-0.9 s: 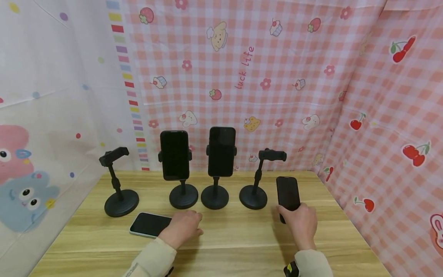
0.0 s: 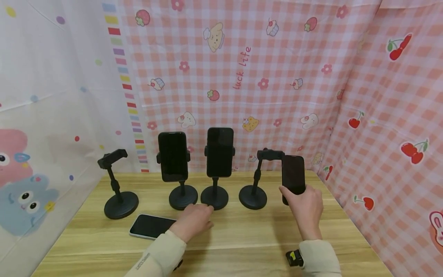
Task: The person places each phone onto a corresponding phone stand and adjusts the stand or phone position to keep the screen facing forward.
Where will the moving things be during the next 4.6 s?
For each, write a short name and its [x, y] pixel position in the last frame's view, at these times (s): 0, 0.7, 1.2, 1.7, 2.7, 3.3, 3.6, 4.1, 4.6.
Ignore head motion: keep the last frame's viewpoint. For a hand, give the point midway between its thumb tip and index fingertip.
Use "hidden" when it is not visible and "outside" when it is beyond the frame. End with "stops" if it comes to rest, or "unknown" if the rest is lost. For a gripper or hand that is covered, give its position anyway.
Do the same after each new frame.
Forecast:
black smartphone: [293, 179] [298, 170] [292, 164] [282, 158] [275, 155] [273, 156] [274, 156] [276, 157] [278, 156]
left hand: [210, 217] [228, 205] [242, 193] [249, 184] [256, 162] [257, 160] [258, 159] [260, 159] [263, 158]
right hand: [285, 188] [288, 180] [283, 173] [277, 164] [270, 162] stops

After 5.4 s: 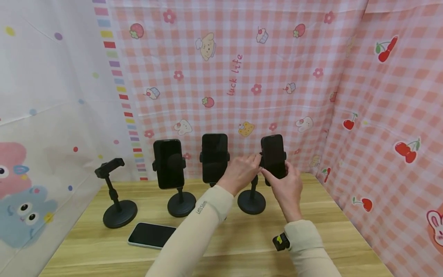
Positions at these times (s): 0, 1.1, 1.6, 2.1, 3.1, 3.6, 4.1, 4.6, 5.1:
right hand: [269, 165] [273, 165] [273, 155] stops

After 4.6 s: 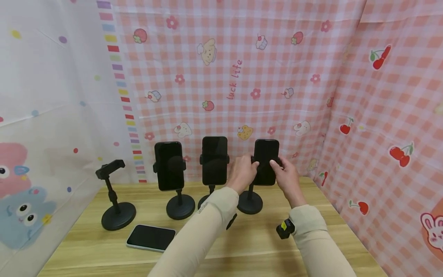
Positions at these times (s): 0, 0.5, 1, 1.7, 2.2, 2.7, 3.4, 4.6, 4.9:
left hand: [254, 161] [254, 159] [253, 164] [252, 172] [251, 180] [249, 191] [237, 213] [195, 240] [183, 238]
right hand: [269, 156] [269, 157] [269, 160] [270, 168] [271, 176] [270, 186] [264, 205] [253, 236] [253, 240]

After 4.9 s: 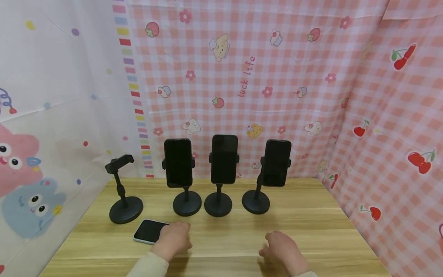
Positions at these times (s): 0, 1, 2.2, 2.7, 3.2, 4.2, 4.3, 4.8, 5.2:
black phone stand: [120, 190] [120, 190] [121, 190] [123, 191] [127, 192] [132, 193] [132, 192] [137, 198] [146, 205]
left hand: [189, 235] [143, 212] [125, 188] [127, 187] [131, 188] [134, 188] [135, 188] [141, 194] [149, 201]
right hand: [260, 241] [258, 242] [260, 244] [260, 243] [259, 243] [253, 227] [252, 226] [250, 223] [250, 222]

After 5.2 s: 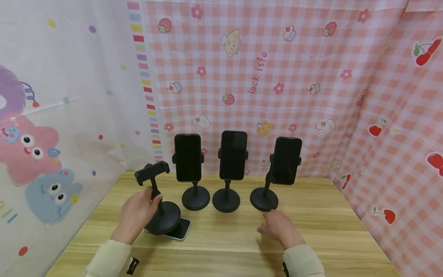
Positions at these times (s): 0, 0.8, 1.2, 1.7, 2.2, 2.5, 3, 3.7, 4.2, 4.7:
black phone stand: [156, 199] [181, 206] [199, 205] [209, 206] stops
left hand: [160, 194] [185, 200] [200, 199] [209, 200] [211, 200] [212, 198] [211, 198] [207, 181] [212, 181] [211, 182]

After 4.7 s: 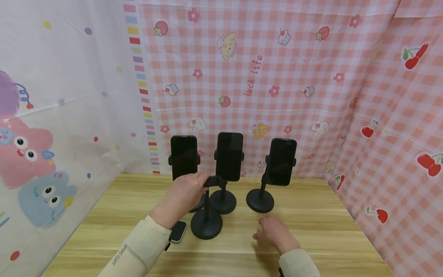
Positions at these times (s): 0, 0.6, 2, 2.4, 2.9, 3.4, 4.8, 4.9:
left hand: [208, 183] [209, 181] [185, 203] [180, 207] [170, 215] [157, 225] [128, 249] [124, 252]
right hand: [254, 225] [254, 226] [247, 230] [245, 230] [242, 232] [234, 232] [180, 222] [179, 221]

